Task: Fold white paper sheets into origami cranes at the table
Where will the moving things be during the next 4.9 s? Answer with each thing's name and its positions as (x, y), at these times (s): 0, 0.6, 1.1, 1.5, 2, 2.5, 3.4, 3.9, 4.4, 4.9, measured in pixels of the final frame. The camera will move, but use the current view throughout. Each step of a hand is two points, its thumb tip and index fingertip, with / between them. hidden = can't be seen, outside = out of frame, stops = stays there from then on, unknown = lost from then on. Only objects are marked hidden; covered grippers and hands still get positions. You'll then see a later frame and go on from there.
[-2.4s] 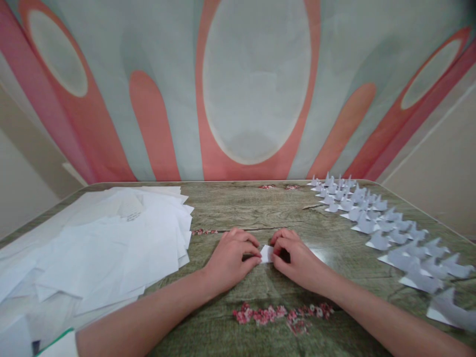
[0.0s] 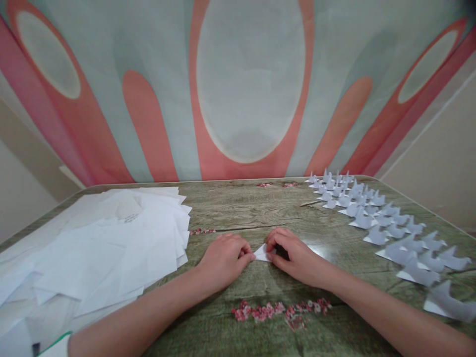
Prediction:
small folded white paper: (263, 254) (258, 253) (259, 255) (262, 254) (262, 254) (262, 254) (264, 253) (270, 246) (278, 236) (278, 237)
left hand: (254, 256)/(250, 258) (251, 254)/(249, 255) (250, 255)/(249, 256) (254, 280)/(259, 254) (256, 282)/(254, 257) (257, 274)/(254, 257) (253, 269)/(255, 264) (266, 252)/(265, 254) (274, 243)/(269, 252) (273, 247)/(265, 256)
right hand: (273, 255)/(270, 254) (268, 266)/(256, 260) (276, 267)/(261, 260) (273, 269)/(262, 260) (279, 269)/(268, 261) (276, 260)/(262, 251) (270, 260)/(269, 250) (271, 250)/(271, 240) (276, 236)/(279, 244) (273, 240)/(273, 246)

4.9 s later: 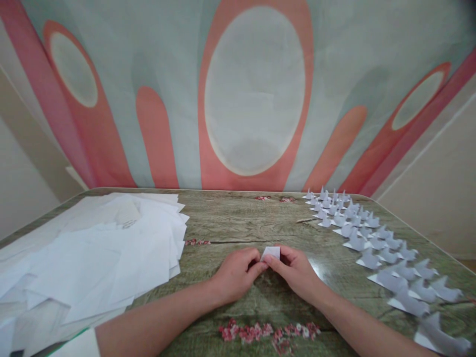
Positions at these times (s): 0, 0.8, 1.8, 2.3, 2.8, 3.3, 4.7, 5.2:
small folded white paper: (271, 254) (270, 247) (263, 267) (259, 258) (259, 262) (260, 260) (264, 250) (263, 249)
left hand: (266, 264)/(257, 273) (261, 252)/(258, 274) (263, 259)/(263, 266) (256, 247)/(256, 254) (259, 249)/(259, 254) (262, 256)/(261, 260) (256, 248)/(265, 242) (256, 248)/(265, 242)
right hand: (266, 257)/(266, 263) (271, 252)/(273, 263) (267, 262)/(268, 267) (267, 259)/(264, 264) (266, 261)/(266, 269) (268, 256)/(268, 265) (275, 252)/(268, 243) (275, 251)/(269, 244)

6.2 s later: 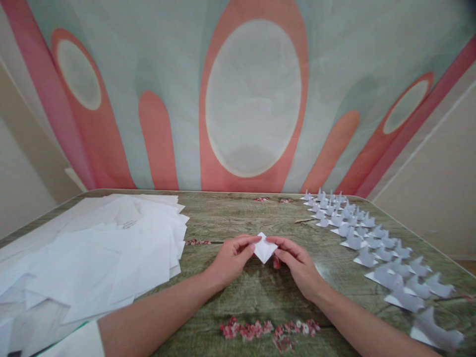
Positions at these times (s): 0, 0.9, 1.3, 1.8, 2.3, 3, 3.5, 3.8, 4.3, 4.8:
small folded white paper: (264, 248) (264, 252) (260, 256) (259, 257) (260, 261) (259, 263) (259, 264) (258, 263) (256, 267) (256, 263)
left hand: (257, 246)/(265, 241) (264, 261)/(268, 239) (259, 262)/(267, 241) (252, 261)/(257, 254) (254, 263)/(255, 260) (251, 259)/(254, 257) (253, 260)/(255, 257) (254, 259)/(254, 256) (254, 259)/(256, 256) (262, 266)/(259, 254)
right hand: (276, 249)/(267, 242) (268, 255)/(268, 245) (269, 261)/(263, 248) (266, 264)/(262, 252) (266, 267)/(261, 254) (264, 268)/(261, 256) (263, 268)/(261, 258) (263, 269)/(260, 258) (267, 264)/(258, 260) (269, 265)/(257, 257)

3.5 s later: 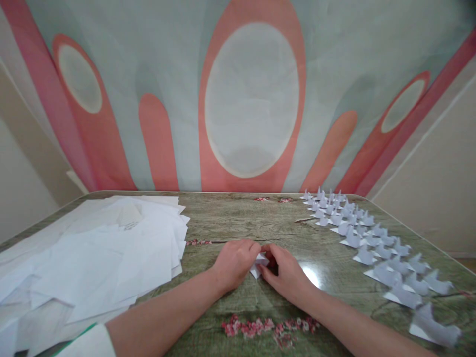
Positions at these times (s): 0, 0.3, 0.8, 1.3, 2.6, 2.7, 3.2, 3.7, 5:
left hand: (253, 259)/(256, 256) (254, 258)/(255, 255) (254, 258)/(257, 255) (262, 265)/(259, 253) (255, 262)/(259, 251) (254, 261)/(260, 250) (256, 262)/(262, 250) (258, 260)/(265, 251) (252, 255)/(265, 249)

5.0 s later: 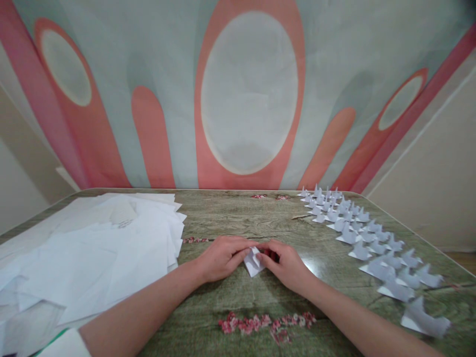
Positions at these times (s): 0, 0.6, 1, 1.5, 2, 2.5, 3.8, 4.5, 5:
left hand: (250, 252)/(263, 247) (250, 257)/(261, 249) (249, 252)/(260, 249) (251, 252)/(261, 250) (261, 265)/(261, 251) (259, 266)/(262, 251) (255, 264)/(263, 252) stops
right hand: (259, 256)/(255, 252) (259, 256)/(255, 252) (259, 256)/(255, 253) (260, 255)/(256, 254) (259, 255)/(256, 254) (260, 255)/(257, 255) (262, 255)/(258, 255) (262, 270)/(257, 256) (267, 270)/(265, 269)

